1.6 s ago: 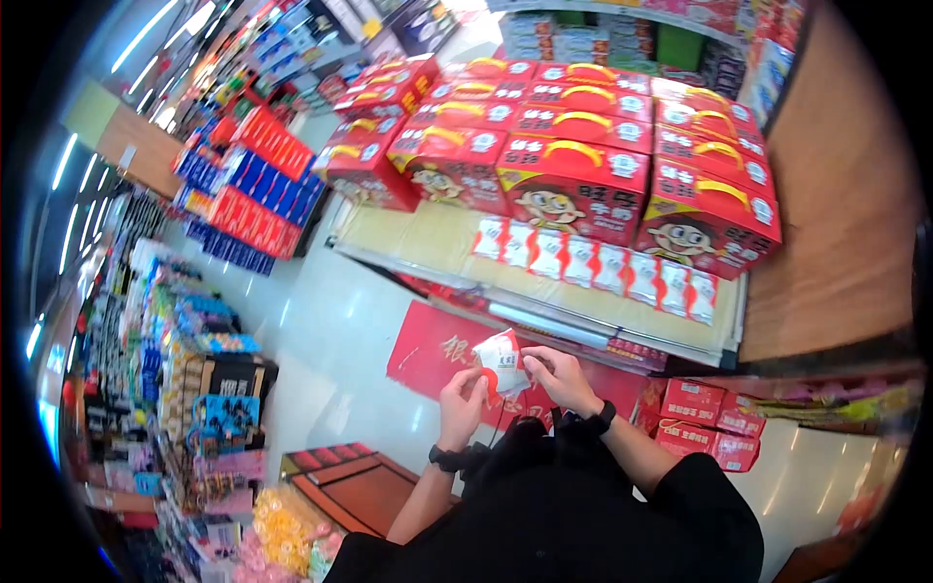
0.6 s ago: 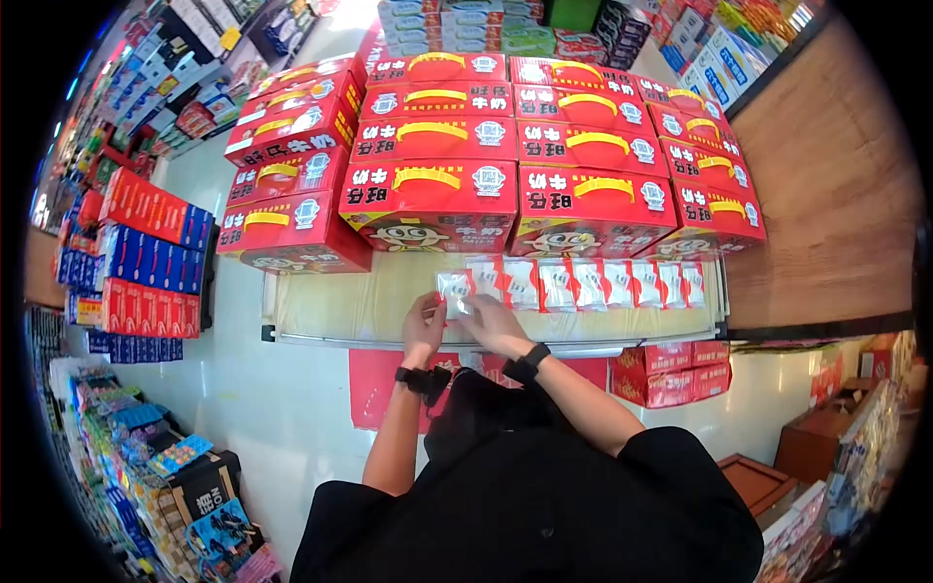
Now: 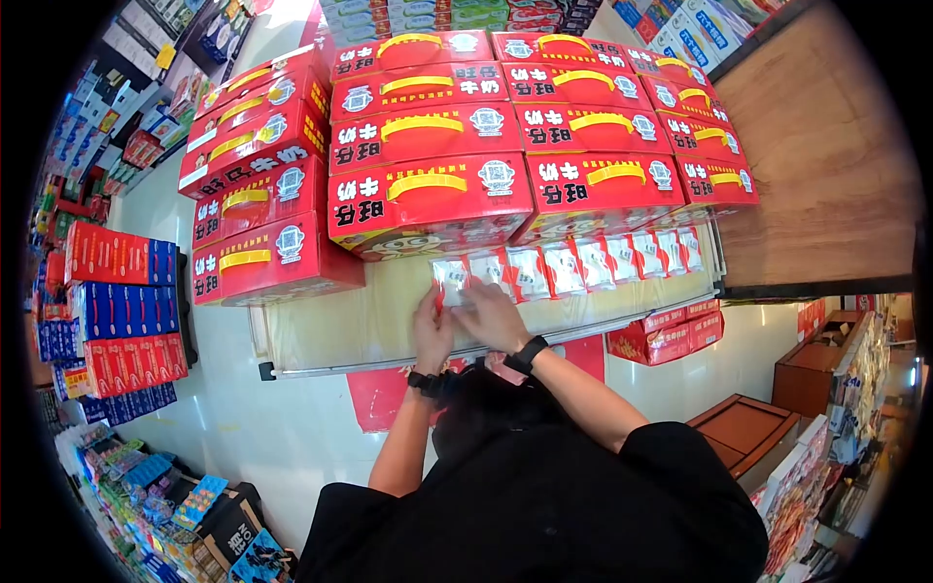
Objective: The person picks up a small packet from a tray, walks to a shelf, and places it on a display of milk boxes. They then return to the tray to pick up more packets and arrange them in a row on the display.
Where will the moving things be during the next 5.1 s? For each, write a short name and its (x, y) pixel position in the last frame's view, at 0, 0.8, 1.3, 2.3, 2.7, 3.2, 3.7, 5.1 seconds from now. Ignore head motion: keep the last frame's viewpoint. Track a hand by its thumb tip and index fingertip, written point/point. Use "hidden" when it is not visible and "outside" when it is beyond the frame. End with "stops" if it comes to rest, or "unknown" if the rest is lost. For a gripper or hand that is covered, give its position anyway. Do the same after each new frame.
small white and red snack packet: (452, 280) (589, 398) hidden hidden hidden hidden hidden hidden
left hand: (447, 308)/(438, 286) (644, 411)/(656, 406) (692, 497)/(698, 493) (739, 483)/(737, 485) (748, 466)/(746, 469) (771, 470)/(769, 471) (769, 483)/(766, 486) (772, 506)/(775, 507)
right hand: (459, 312)/(467, 293) (667, 434)/(665, 419) (704, 516)/(706, 506) (749, 495)/(746, 491) (750, 489)/(745, 488) (769, 499)/(765, 496) (767, 504)/(764, 500) (742, 533)/(738, 543)

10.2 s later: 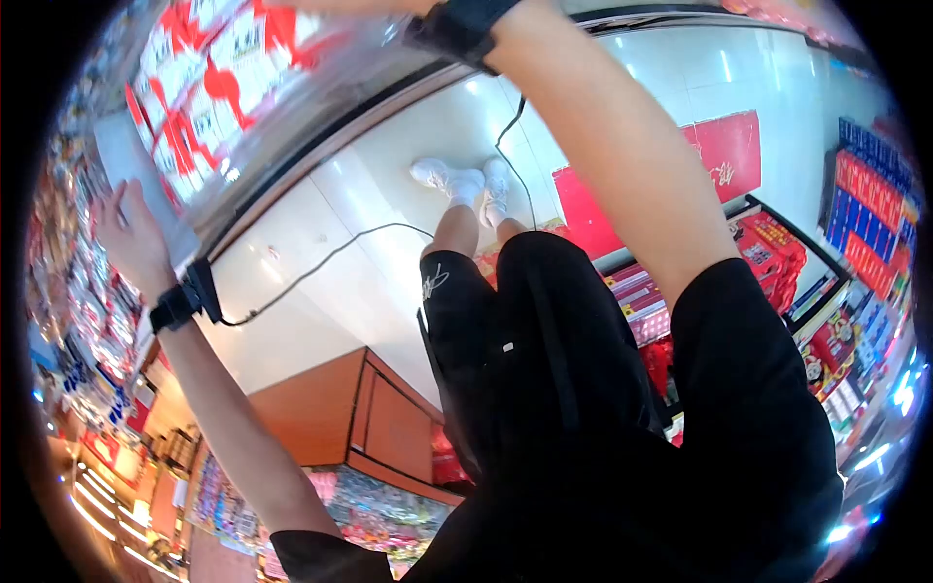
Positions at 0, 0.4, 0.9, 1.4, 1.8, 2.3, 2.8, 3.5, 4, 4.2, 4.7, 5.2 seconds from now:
left hand: (135, 184)/(119, 183) (138, 178)/(126, 179) (128, 185)/(118, 184) (128, 184)/(119, 183) (127, 186)/(118, 184) (125, 191)/(116, 189) (125, 192)/(118, 192) (125, 192)/(114, 186) (125, 195)/(115, 189) (124, 197)/(116, 195) (110, 155)/(104, 145) (166, 82)/(178, 75)

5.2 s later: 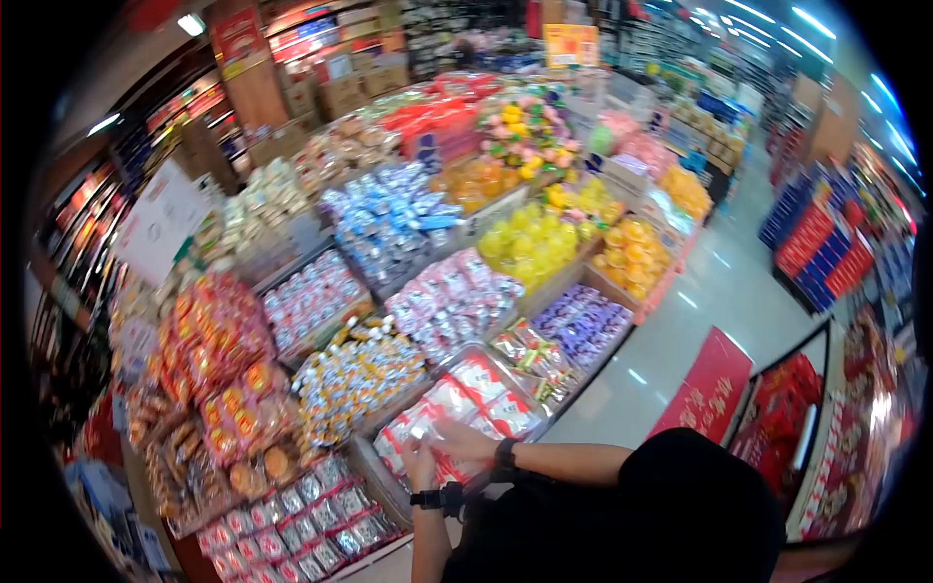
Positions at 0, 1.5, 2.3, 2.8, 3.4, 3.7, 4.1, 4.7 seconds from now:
small white and red snack packet: (420, 431) (761, 450) (788, 376) (799, 363) (805, 313) (807, 302) (817, 303) (835, 336)
left hand: (427, 435)/(423, 434) (756, 451)/(754, 445) (780, 373)/(779, 373) (795, 357)/(793, 357) (801, 308)/(798, 307) (803, 296)/(801, 298) (812, 294)/(811, 296) (832, 326)/(830, 331)
right hand: (431, 443)/(433, 429) (764, 463)/(759, 465) (793, 386)/(793, 387) (804, 370)/(803, 371) (811, 321)/(807, 320) (813, 308)/(810, 309) (820, 309)/(819, 312) (838, 336)/(839, 344)

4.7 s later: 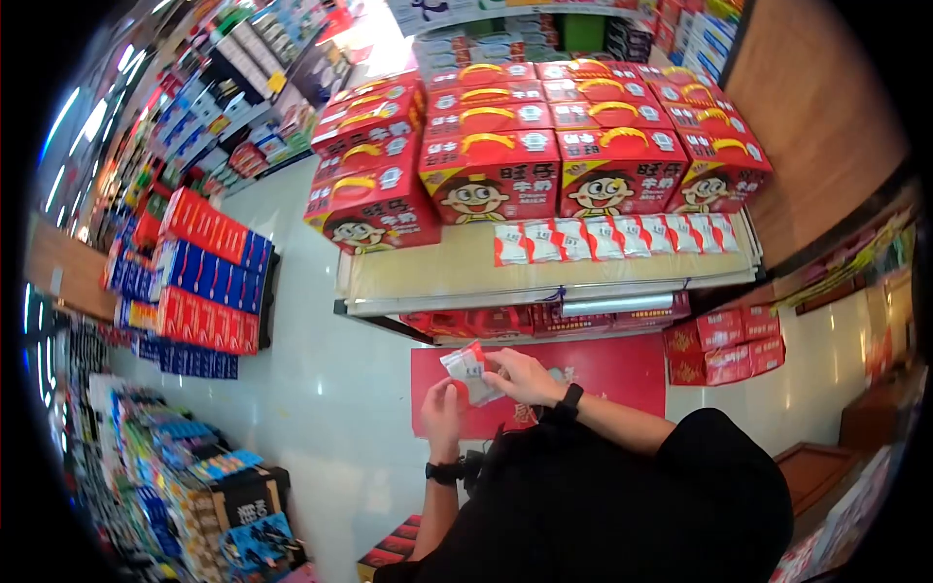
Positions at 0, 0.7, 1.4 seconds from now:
small white and red snack packet: (471, 373) (473, 253) (472, 234)
left hand: (449, 386)/(451, 378) (457, 257)/(459, 255) (470, 251)/(468, 244)
right hand: (487, 377)/(485, 354) (481, 273)/(487, 256) (475, 263)/(479, 249)

